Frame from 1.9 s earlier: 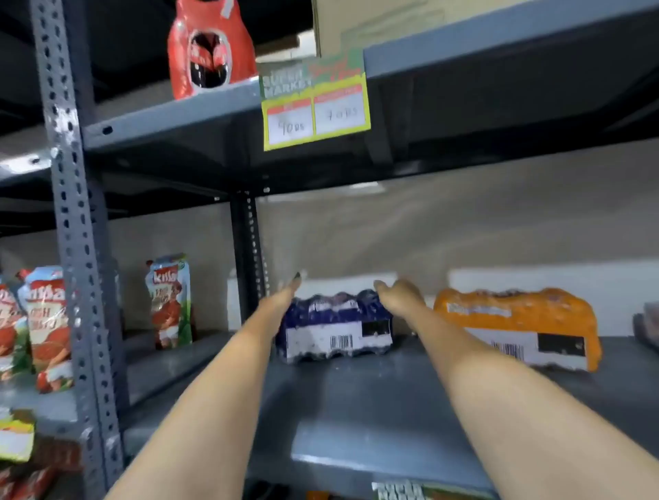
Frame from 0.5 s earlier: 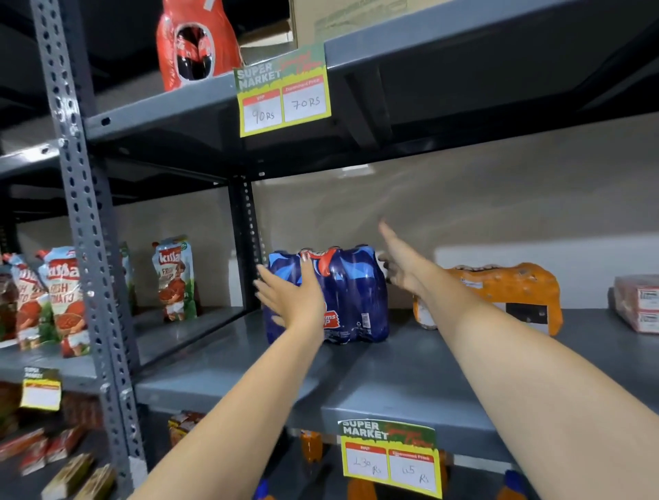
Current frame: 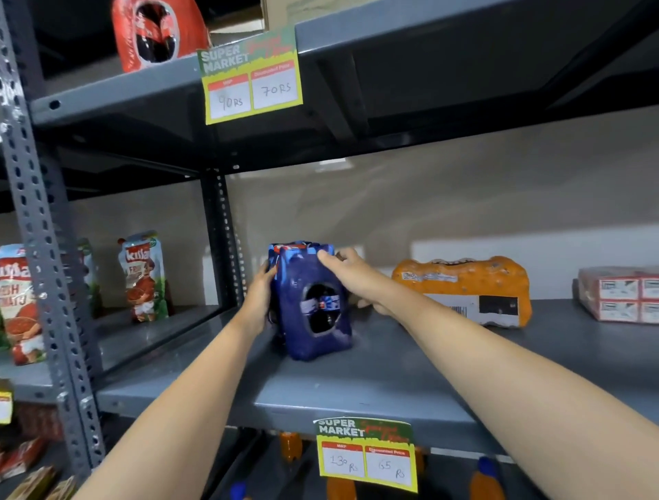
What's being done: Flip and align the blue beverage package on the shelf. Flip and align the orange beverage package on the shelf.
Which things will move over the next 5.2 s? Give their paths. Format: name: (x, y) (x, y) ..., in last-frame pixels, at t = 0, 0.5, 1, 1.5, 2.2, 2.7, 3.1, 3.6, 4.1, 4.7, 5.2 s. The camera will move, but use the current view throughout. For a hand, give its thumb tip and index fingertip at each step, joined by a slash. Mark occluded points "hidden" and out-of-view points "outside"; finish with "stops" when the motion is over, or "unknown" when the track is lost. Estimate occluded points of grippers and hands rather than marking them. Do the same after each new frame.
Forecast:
blue Thums Up bottle pack: (310, 301) (301, 305) (295, 296) (297, 293) (290, 309) (285, 315) (275, 316) stops
orange Fanta bottle pack: (465, 292) (465, 292) (465, 292) (465, 292) (465, 292) (465, 292) (465, 292) (460, 294) (462, 281) (489, 290) (492, 301)
left hand: (283, 263)/(297, 266) (290, 264)/(296, 262) (239, 257)/(253, 266) (232, 249)/(242, 258) (242, 258)/(257, 273) (231, 261)/(248, 280) (310, 189)/(305, 168) (443, 247)/(403, 266) (430, 265)/(393, 278) (466, 275)/(389, 265) (440, 247)/(411, 254)
right hand: (321, 249)/(330, 264) (315, 234)/(309, 256) (316, 240)/(328, 258) (315, 265)/(350, 244) (300, 309)/(328, 273) (288, 314)/(329, 273) (454, 232)/(470, 211) (485, 249)/(485, 274) (495, 257)/(496, 254) (543, 225)/(521, 235) (530, 259)/(540, 267)

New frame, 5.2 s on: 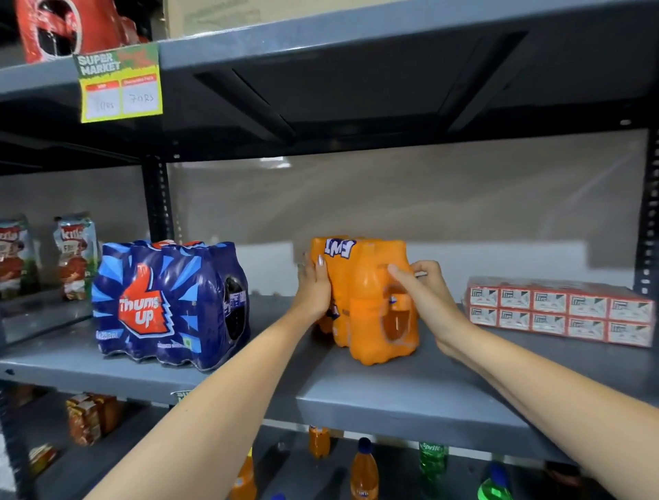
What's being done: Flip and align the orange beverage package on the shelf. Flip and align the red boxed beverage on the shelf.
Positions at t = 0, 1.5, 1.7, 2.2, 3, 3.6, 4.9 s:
orange Fanta bottle pack: (364, 299) (366, 288) (364, 292) (345, 306) (326, 310) stops
red Maaza juice carton pack: (559, 311) (559, 311) (559, 311) (559, 311) (559, 311) (544, 311) (558, 321)
left hand: (327, 248)/(317, 252) (323, 231)/(327, 254) (323, 242)/(329, 254) (291, 248)/(300, 259) (470, 242)/(475, 220) (492, 282)/(498, 294) (494, 270)/(474, 288)
right hand: (390, 265)/(404, 273) (389, 250)/(404, 254) (385, 253)/(402, 255) (372, 260)/(400, 261) (543, 222)/(560, 216) (592, 292)/(603, 300) (649, 283)/(625, 299)

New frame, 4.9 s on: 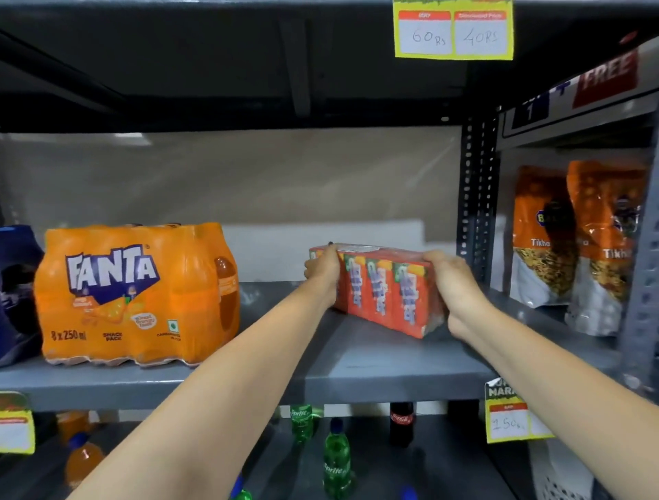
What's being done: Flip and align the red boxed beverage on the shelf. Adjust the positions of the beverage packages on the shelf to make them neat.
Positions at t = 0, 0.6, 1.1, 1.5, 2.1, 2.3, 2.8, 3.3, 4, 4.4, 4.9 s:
orange Fanta bottle pack: (137, 295) (137, 295) (137, 295) (137, 295) (137, 295) (137, 295) (137, 295) (137, 295) (134, 294) (151, 294) (88, 306)
red Maaza juice carton pack: (379, 289) (391, 300) (366, 295) (384, 293) (386, 293) (377, 297) (368, 310) stops
left hand: (336, 248)/(331, 265) (392, 261)/(391, 264) (355, 264)/(366, 265) (360, 262)/(353, 269) (334, 243)/(341, 254) (322, 243)/(331, 259) (303, 254)/(311, 268) (253, 210)/(260, 186) (93, 249)/(83, 253) (119, 249)/(106, 251) outside
right hand: (419, 251)/(409, 266) (374, 243)/(373, 256) (393, 241)/(395, 257) (421, 245)/(462, 246) (440, 251)/(432, 270) (433, 252)/(421, 273) (437, 260)/(424, 286) (440, 223)/(468, 212) (123, 286)/(210, 238) (164, 282)/(236, 239) (52, 234)/(126, 183)

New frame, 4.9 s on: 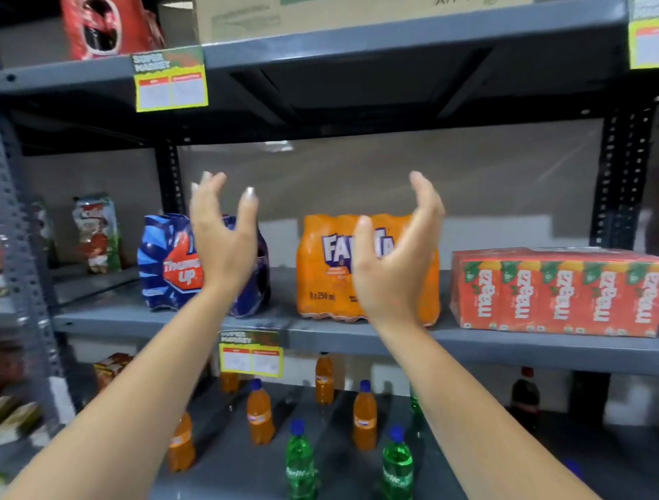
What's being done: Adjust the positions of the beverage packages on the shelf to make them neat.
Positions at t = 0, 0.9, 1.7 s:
blue Thums Up bottle pack: (191, 265) (219, 264) (201, 268)
left hand: (250, 193)/(224, 176) (204, 241)/(167, 230) (323, 230)/(309, 179)
right hand: (365, 216)/(412, 180) (226, 258)/(265, 227) (378, 229)/(391, 181)

